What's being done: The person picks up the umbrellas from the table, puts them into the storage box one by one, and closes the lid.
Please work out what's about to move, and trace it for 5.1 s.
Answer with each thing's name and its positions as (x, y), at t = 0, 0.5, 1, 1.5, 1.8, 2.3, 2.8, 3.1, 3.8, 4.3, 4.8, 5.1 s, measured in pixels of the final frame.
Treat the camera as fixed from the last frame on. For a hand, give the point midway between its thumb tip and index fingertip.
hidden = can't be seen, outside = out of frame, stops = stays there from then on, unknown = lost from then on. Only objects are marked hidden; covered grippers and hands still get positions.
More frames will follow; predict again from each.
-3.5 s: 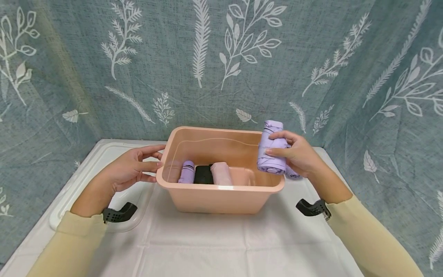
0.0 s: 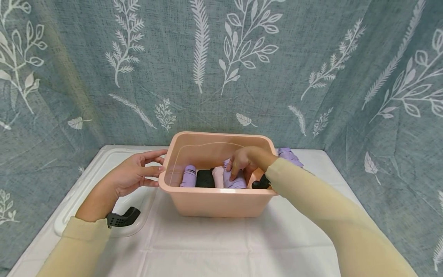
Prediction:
right hand: (221, 177) (225, 178) (226, 171) (229, 159) (240, 150) (261, 137) (281, 137) (285, 140) (282, 154) (277, 159) stops

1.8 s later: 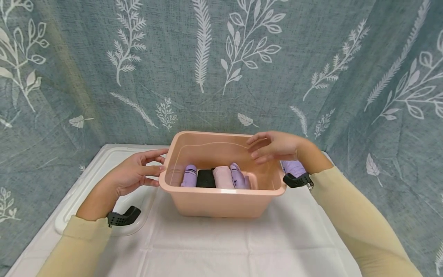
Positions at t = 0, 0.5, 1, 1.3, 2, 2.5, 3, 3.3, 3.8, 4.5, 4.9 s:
right hand: (241, 150) (263, 138) (282, 138) (286, 141) (283, 155) (278, 160) stops

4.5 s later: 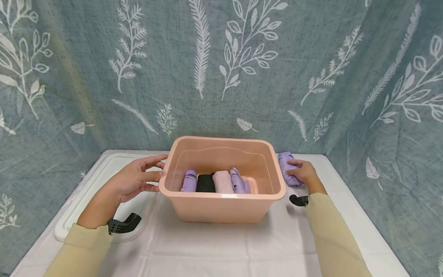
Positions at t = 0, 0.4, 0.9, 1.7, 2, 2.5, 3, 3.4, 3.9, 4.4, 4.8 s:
purple folded umbrella: (289, 169) (290, 169) (292, 170) (292, 179) (292, 180) (293, 180) (297, 173) (296, 164) (301, 153) (289, 149) (276, 148)
right hand: (277, 166) (277, 166) (277, 166) (276, 176) (275, 177) (275, 178) (280, 171) (283, 162) (288, 151) (277, 145) (264, 143)

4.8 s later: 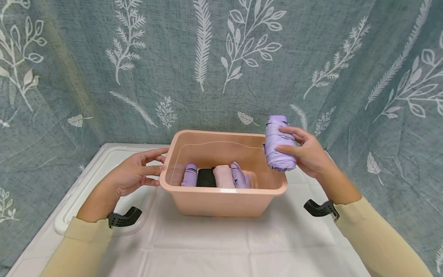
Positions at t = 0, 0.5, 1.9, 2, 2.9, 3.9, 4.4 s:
purple folded umbrella: (280, 143) (265, 146) (247, 163) (246, 164) (244, 170) (247, 174) (250, 176)
right hand: (266, 138) (250, 141) (230, 159) (229, 161) (228, 170) (230, 173) (234, 167)

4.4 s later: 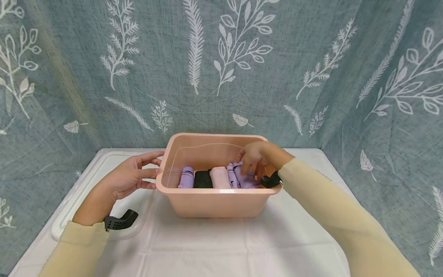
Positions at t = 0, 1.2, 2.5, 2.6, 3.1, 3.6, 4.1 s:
left hand: (159, 161) (159, 162) (159, 161) (159, 161) (158, 161) (158, 161) (146, 165)
right hand: (230, 168) (242, 153) (260, 188) (259, 189) (258, 191) stops

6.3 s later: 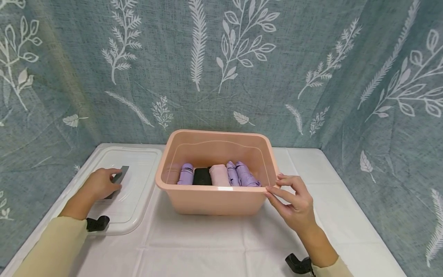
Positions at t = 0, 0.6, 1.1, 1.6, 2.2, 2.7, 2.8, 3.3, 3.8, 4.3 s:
white lid with gray handle: (117, 182) (117, 182) (117, 182) (116, 182) (114, 182) (111, 178) (110, 177) (111, 168) (114, 158) (122, 147)
left hand: (115, 177) (115, 177) (116, 178) (117, 178) (115, 177) (112, 173) (111, 172) (112, 163) (115, 154) (122, 143)

